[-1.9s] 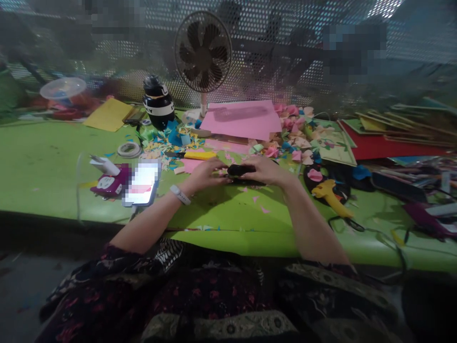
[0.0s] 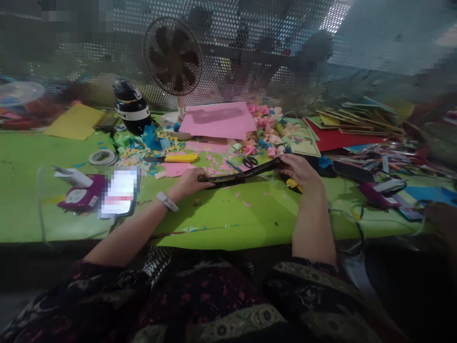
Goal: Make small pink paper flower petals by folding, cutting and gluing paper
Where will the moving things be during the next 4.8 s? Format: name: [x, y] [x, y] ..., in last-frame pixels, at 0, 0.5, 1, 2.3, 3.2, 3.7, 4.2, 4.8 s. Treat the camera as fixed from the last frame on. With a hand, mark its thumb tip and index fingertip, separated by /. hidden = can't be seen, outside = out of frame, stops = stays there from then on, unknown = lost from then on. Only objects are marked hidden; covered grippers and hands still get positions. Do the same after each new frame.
large pink paper sheet: [218, 120] [218, 120] [218, 120] [227, 113] [224, 122] stops
left hand: [212, 184]/[208, 183] [213, 184]/[208, 183] [206, 167]/[205, 163] [197, 121]/[195, 121] [170, 130]/[167, 127] [143, 152]/[151, 149] [163, 145]/[161, 140] [160, 119]/[152, 118]
right hand: [277, 157]/[277, 158] [272, 166]/[271, 168] [273, 154]/[271, 152] [267, 156]/[261, 157] [262, 161]/[257, 163] [257, 166]/[253, 166] [251, 168]/[246, 169] [285, 139]/[281, 141]

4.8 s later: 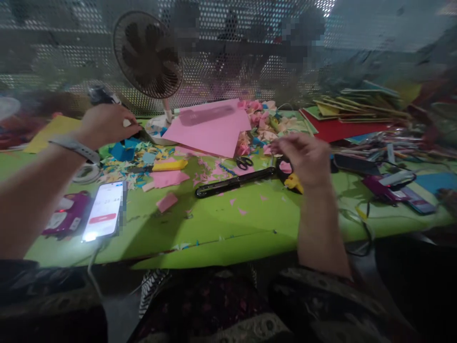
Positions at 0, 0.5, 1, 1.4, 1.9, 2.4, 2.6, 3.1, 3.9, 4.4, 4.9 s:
large pink paper sheet: [209, 128] [205, 127] [200, 119] [194, 60] [214, 95] [206, 118] [204, 115] [218, 125] [209, 66] [214, 119] [211, 123]
pink and pale green paper stack: hidden hidden hidden [178, 128] [178, 128] [178, 128] [178, 128] [178, 128] [205, 82] [175, 123] hidden
left hand: [143, 127]/[135, 126] [207, 178]/[202, 185] [213, 187]/[210, 192] [216, 191]/[211, 196] [215, 191]/[211, 197] [216, 192]/[211, 197] [217, 192]/[211, 197] [217, 191]/[211, 197] [214, 190]/[210, 197] [176, 161]/[167, 153] [147, 137]/[145, 140]
right hand: [277, 140]/[274, 142] [214, 149]/[213, 138] [209, 110]/[210, 110] [220, 61]/[227, 62] [220, 71]/[225, 71] [223, 111]/[220, 105] [211, 117]/[210, 114] [200, 143]/[200, 123] [225, 81]/[221, 75] [209, 138]/[203, 135] [206, 145]/[204, 137]

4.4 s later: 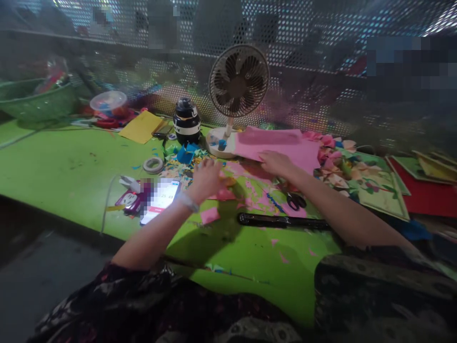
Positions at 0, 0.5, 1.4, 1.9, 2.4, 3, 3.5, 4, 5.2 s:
large pink paper sheet: [278, 150] [274, 152] [271, 161] stops
small red and white staple box: hidden hidden hidden hidden [204, 138] hidden hidden [223, 136] [248, 198]
yellow utility knife: [227, 181] [227, 181] [227, 181] [227, 181] [227, 181] [215, 178] [207, 163] [209, 173] [209, 173]
left hand: [228, 179]/[220, 168] [206, 147]/[202, 148] [209, 153]/[209, 147] [205, 155]/[205, 150] [207, 146]/[203, 137] unknown
right hand: [264, 163]/[257, 157] [258, 169]/[257, 160] [258, 171]/[254, 163] [258, 172]/[254, 166] [259, 170]/[254, 164] [224, 184]/[220, 180] [213, 175]/[215, 169] [241, 161]/[241, 150] [253, 203]/[249, 196]

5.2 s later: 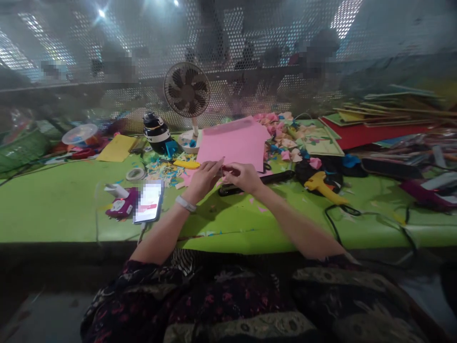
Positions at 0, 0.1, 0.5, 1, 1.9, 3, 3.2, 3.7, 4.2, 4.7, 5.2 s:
small red and white staple box: [221, 171] [222, 171] [222, 172] [219, 171] [218, 172] [218, 168] [216, 166] [212, 168] [211, 169] [214, 170] [216, 173]
left hand: [220, 175]/[227, 157] [220, 177]/[227, 158] [221, 177]/[228, 160] [220, 178]/[224, 162] [223, 178]/[225, 163] [222, 175]/[221, 163] [222, 175]/[216, 154] [217, 168]/[208, 143] [218, 167]/[209, 142] [213, 166]/[210, 156] [218, 170]/[214, 155]
right hand: [225, 173]/[222, 170] [224, 174]/[221, 172] [225, 175]/[223, 175] [230, 171]/[222, 164] [231, 172]/[223, 171] [227, 168]/[223, 164] [226, 167]/[226, 163] [218, 177]/[218, 172] [217, 181]/[217, 175] [221, 171]/[224, 168] [222, 177]/[227, 172]

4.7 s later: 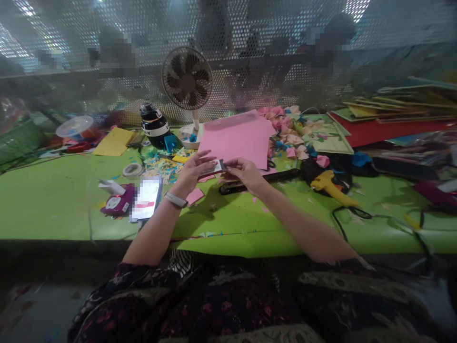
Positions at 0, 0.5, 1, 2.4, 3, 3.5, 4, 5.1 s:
left hand: [213, 163]/[210, 152] [219, 167]/[215, 151] [218, 166]/[214, 153] [219, 166]/[219, 160] [219, 165]/[217, 157] [218, 165]/[217, 157] [220, 166]/[219, 157] [220, 164]/[216, 151]
right hand: [222, 169]/[226, 165] [223, 174]/[228, 169] [226, 169]/[230, 168] [243, 153]/[246, 154] [229, 167]/[232, 162] [228, 165]/[230, 164] [228, 169]/[227, 163] [228, 159]/[230, 164]

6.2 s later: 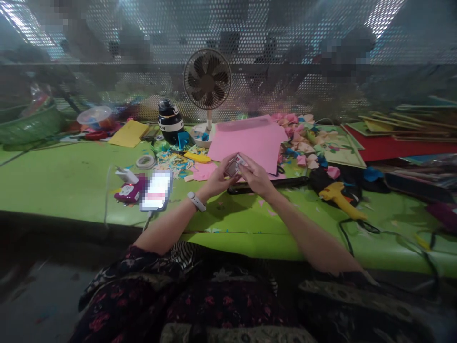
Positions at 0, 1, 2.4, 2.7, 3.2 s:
small red and white staple box: [235, 166] [171, 152] stops
strip of metal staples: hidden [253, 174] [238, 171] [238, 181] [236, 184]
left hand: [243, 177]/[240, 154] [211, 149]/[205, 139] [236, 171]/[238, 173] [230, 165]/[229, 170] [234, 178]/[228, 179]
right hand: [237, 166]/[235, 154] [249, 154]/[245, 158] [239, 176]/[238, 175] [241, 183]/[240, 183] [240, 187]/[238, 187]

